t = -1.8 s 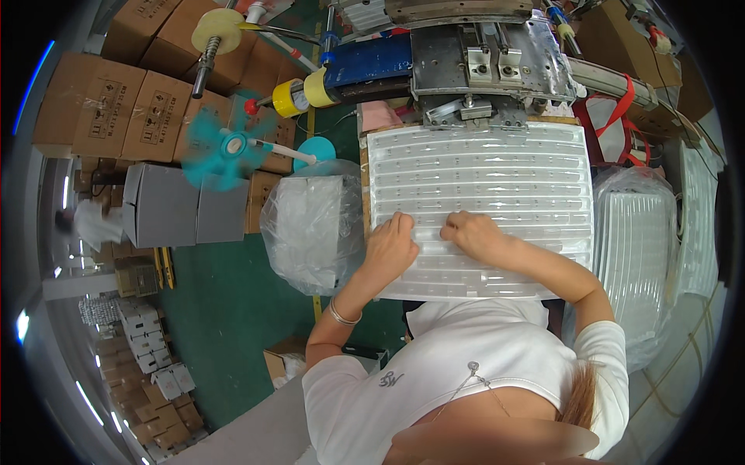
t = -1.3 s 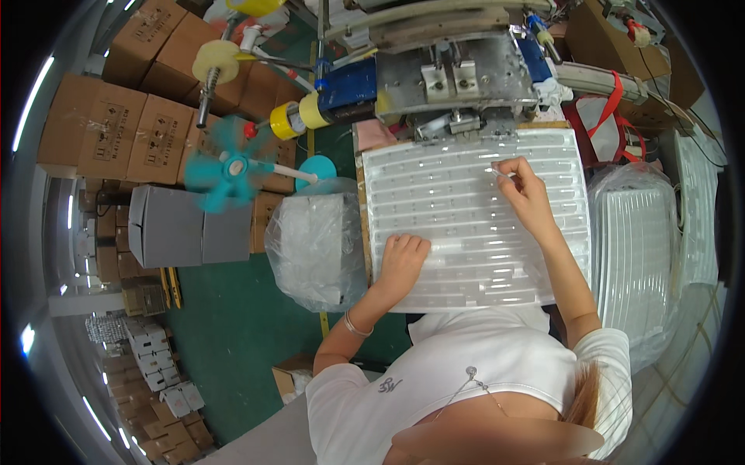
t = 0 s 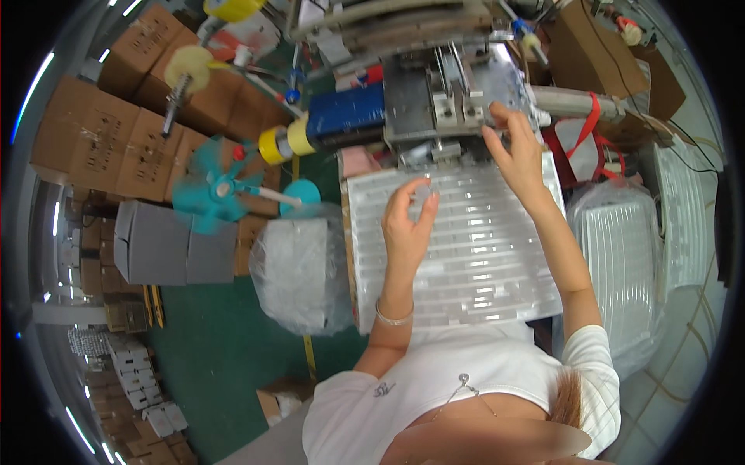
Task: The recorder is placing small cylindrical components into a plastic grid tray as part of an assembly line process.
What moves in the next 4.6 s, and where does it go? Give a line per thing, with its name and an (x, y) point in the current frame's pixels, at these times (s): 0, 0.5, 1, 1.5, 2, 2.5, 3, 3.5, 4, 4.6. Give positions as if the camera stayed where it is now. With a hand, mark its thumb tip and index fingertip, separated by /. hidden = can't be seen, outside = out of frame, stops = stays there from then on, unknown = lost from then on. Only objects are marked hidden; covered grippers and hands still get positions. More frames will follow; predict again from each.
small translucent cylindrical cap: (448, 64) (448, 64) (448, 64) (421, 73) (393, 197) hidden hidden hidden hidden hidden
small translucent cylindrical cap: hidden (448, 265) (486, 169) (505, 113) (454, 68) (453, 81) (453, 81) (453, 81) (446, 106) hidden
small translucent cylindrical cap: hidden hidden hidden hidden hidden hidden (476, 248) (511, 164) (486, 95) (452, 73)
left hand: (433, 198)/(424, 184) (416, 215)/(418, 204) (409, 212)/(413, 203) (444, 95)/(427, 73) (417, 192)/(408, 177) (433, 272)/(434, 264) (432, 248)/(437, 236) (432, 185)/(429, 166) (457, 123)/(448, 104) (458, 271)/(458, 262)
right hand: (485, 134)/(490, 112) (458, 274)/(448, 270) (480, 180)/(485, 169) (498, 128)/(497, 110) (456, 80)/(456, 64) (475, 244)/(467, 235) (484, 253)/(475, 243) (516, 176)/(511, 161) (488, 103)/(489, 83) (488, 179)/(484, 163)

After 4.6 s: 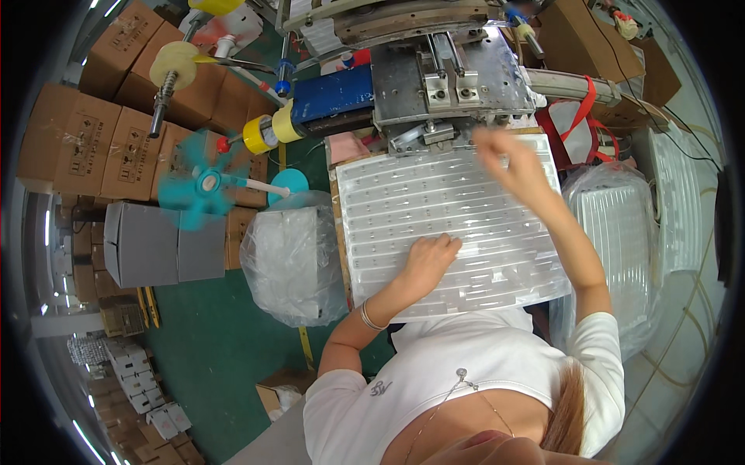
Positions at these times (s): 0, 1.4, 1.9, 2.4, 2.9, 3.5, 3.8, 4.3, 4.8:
small translucent cylindrical cap: (442, 51) (415, 51) (436, 168) (442, 189) (459, 200) hidden hidden hidden hidden
small translucent cylindrical cap: hidden (491, 88) (449, 51) (447, 58) (447, 58) (412, 58) (430, 86) (498, 240) hidden
small translucent cylindrical cap: hidden hidden hidden (499, 240) (498, 202) (523, 124) (463, 52) (471, 54) (471, 54)
left hand: (454, 256)/(453, 247) (438, 73)/(423, 53) (442, 174)/(431, 158) (449, 192)/(444, 181) (450, 200)/(456, 192) (430, 72)/(415, 54) (442, 95)/(429, 78) (495, 246)/(495, 230) (492, 253)/(498, 239)
right hand: (483, 161)/(478, 144) (486, 100)/(488, 80) (456, 70)/(460, 48) (510, 250)/(496, 240) (499, 211)/(496, 194) (519, 137)/(516, 117) (463, 70)/(463, 51) (502, 114)/(501, 102) (527, 240)/(523, 233)

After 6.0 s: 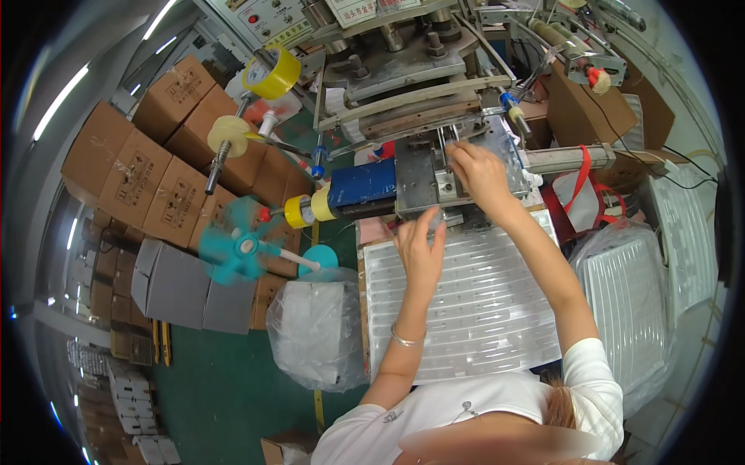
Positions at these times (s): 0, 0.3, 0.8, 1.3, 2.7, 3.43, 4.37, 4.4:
small translucent cylindrical cap: (434, 223) (447, 247) (458, 257) (454, 266) (443, 276) hidden hidden hidden
small translucent cylindrical cap: hidden hidden hidden (532, 304) (526, 234) (485, 154) (444, 153) (444, 153)
left hand: (444, 223)/(436, 206) (455, 251)/(448, 239) (449, 260)/(455, 258) (459, 265)/(461, 255) (445, 278)/(447, 262) (458, 162)/(448, 151) (533, 320)/(532, 310) (530, 319)/(528, 311)
right hand: (455, 164)/(453, 147) (473, 171)/(475, 148) (539, 308)/(532, 305) (541, 310)/(534, 309) (527, 247)/(524, 238) (485, 165)/(485, 148) (553, 300)/(546, 294) (552, 305)/(545, 300)

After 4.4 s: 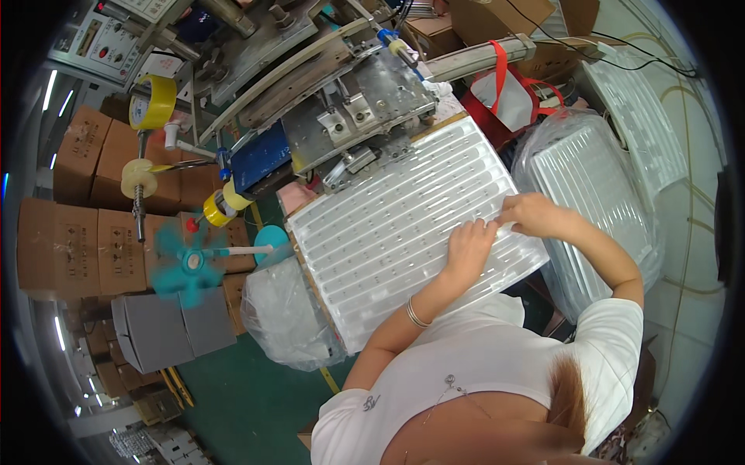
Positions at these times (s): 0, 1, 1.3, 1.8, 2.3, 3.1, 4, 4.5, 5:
small translucent cylindrical cap: (336, 94) (308, 102) (337, 124) (434, 198) hidden hidden hidden hidden hidden
small translucent cylindrical cap: (504, 228) (422, 112) (360, 89) (334, 89) (334, 89) (334, 89) (309, 219) hidden hidden
small translucent cylindrical cap: hidden hidden hidden hidden (545, 155) (431, 187) (321, 83) (331, 88) (292, 285)
small translucent cylindrical cap: hidden hidden hidden hidden hidden hidden (354, 276) (352, 101) (304, 133)
left hand: (490, 240)/(485, 232) (328, 114)/(308, 106) (344, 132)/(328, 116) (436, 204)/(425, 186) (497, 223)/(498, 215) (420, 243)/(412, 228) (314, 214)/(301, 204) (360, 100)/(341, 87) (297, 280)/(292, 278)
right hand: (509, 219)/(500, 216) (429, 123)/(417, 107) (363, 101)/(358, 83) (385, 96)/(385, 75) (549, 154)/(544, 148) (446, 194)/(439, 183) (381, 265)/(359, 255) (386, 97)/(376, 81) (347, 122)/(338, 103)

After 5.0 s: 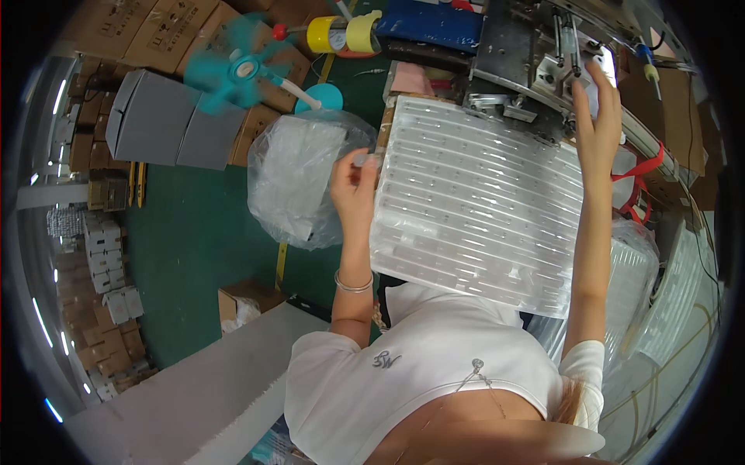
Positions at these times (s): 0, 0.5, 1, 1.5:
small translucent cylindrical cap: (364, 160) (359, 179) (442, 154) hidden
small translucent cylindrical cap: (583, 74) (567, 57) (567, 57) (559, 27)
small translucent cylindrical cap: hidden hidden (582, 197) (608, 123)
left hand: (372, 159)/(366, 152) (353, 175)/(358, 161) (438, 160)/(449, 147) (551, 72)/(542, 43)
right hand: (566, 87)/(573, 67) (527, 262)/(524, 240) (571, 212)/(578, 187) (605, 137)/(612, 120)

